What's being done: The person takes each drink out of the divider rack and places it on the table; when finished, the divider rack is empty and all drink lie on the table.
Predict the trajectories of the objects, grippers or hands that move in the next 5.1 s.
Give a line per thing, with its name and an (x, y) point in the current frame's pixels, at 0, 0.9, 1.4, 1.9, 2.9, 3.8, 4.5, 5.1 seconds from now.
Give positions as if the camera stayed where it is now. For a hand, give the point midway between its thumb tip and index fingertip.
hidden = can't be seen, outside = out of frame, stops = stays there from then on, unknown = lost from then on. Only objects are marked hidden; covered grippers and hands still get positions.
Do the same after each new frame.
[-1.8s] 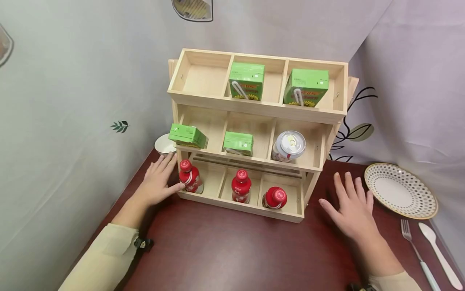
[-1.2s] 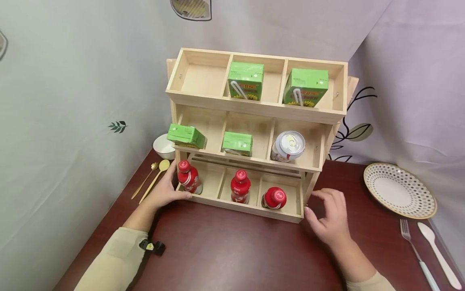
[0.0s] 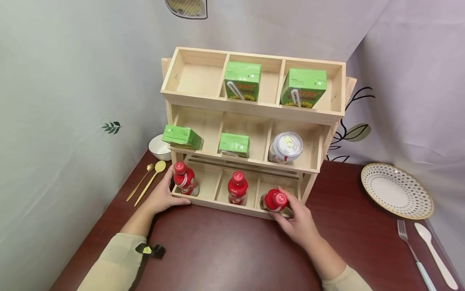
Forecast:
red drink bottle: (273, 200) (301, 196) (330, 193) (340, 187) (338, 176) (333, 161) (331, 156) (331, 154)
right hand: (273, 203) (304, 202) (335, 196) (343, 188) (338, 178) (333, 162) (328, 161) (328, 164)

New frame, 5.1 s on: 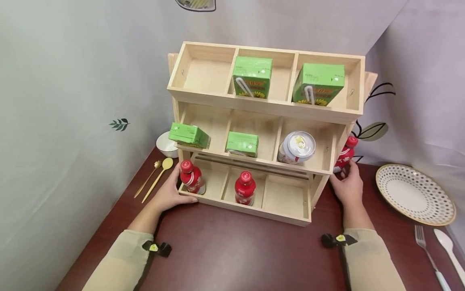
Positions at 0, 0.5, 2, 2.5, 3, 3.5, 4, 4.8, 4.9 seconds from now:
right hand: (340, 164) (341, 167) (325, 216) (310, 222) (306, 215) (288, 208) (282, 200) (253, 194) (249, 193)

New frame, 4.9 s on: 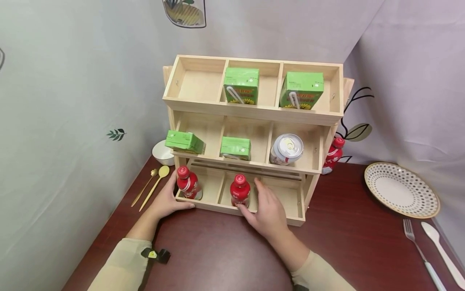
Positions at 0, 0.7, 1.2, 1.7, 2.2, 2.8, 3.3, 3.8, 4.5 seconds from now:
red drink bottle: (240, 191) (243, 199) (244, 209) (275, 211) (326, 218) (349, 207) (349, 199) (354, 187) (353, 176)
right hand: (244, 195) (242, 199) (245, 206) (273, 210) (326, 221) (348, 212) (350, 203) (353, 191) (351, 178)

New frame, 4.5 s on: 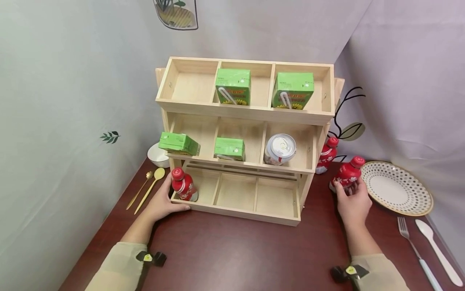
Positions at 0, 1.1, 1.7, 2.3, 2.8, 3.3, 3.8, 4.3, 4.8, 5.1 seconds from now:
red drink bottle: (347, 175) (347, 162) stops
right hand: (346, 177) (347, 164) (349, 164) (348, 164) (351, 170) (338, 176) (315, 192) (282, 208) (259, 207) (245, 207)

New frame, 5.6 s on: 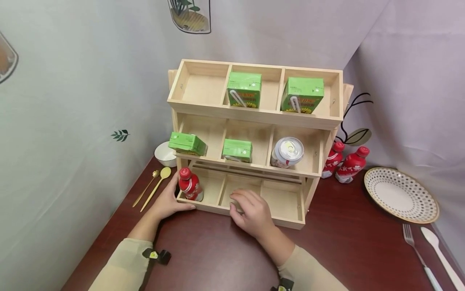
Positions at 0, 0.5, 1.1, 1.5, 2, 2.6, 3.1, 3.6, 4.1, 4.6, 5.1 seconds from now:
red drink bottle: (190, 185) (190, 185) (190, 185) (189, 183) (190, 185) (196, 193) (200, 199) (220, 203) (253, 211) (285, 220) (316, 225)
right hand: (229, 202) (214, 197) (198, 187) (188, 185) (187, 187) (193, 193) (200, 199) (219, 203) (251, 211) (287, 222) (317, 229)

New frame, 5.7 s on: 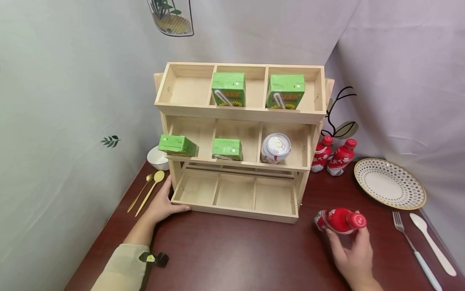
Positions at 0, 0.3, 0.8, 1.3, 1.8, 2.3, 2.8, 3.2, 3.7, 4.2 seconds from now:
red drink bottle: (339, 221) (346, 223) (337, 221) (332, 215) (331, 200) (328, 186) (325, 177) (323, 172) stops
right hand: (340, 225) (346, 227) (339, 226) (336, 220) (334, 204) (330, 189) (327, 180) (324, 175) (324, 175) (338, 175)

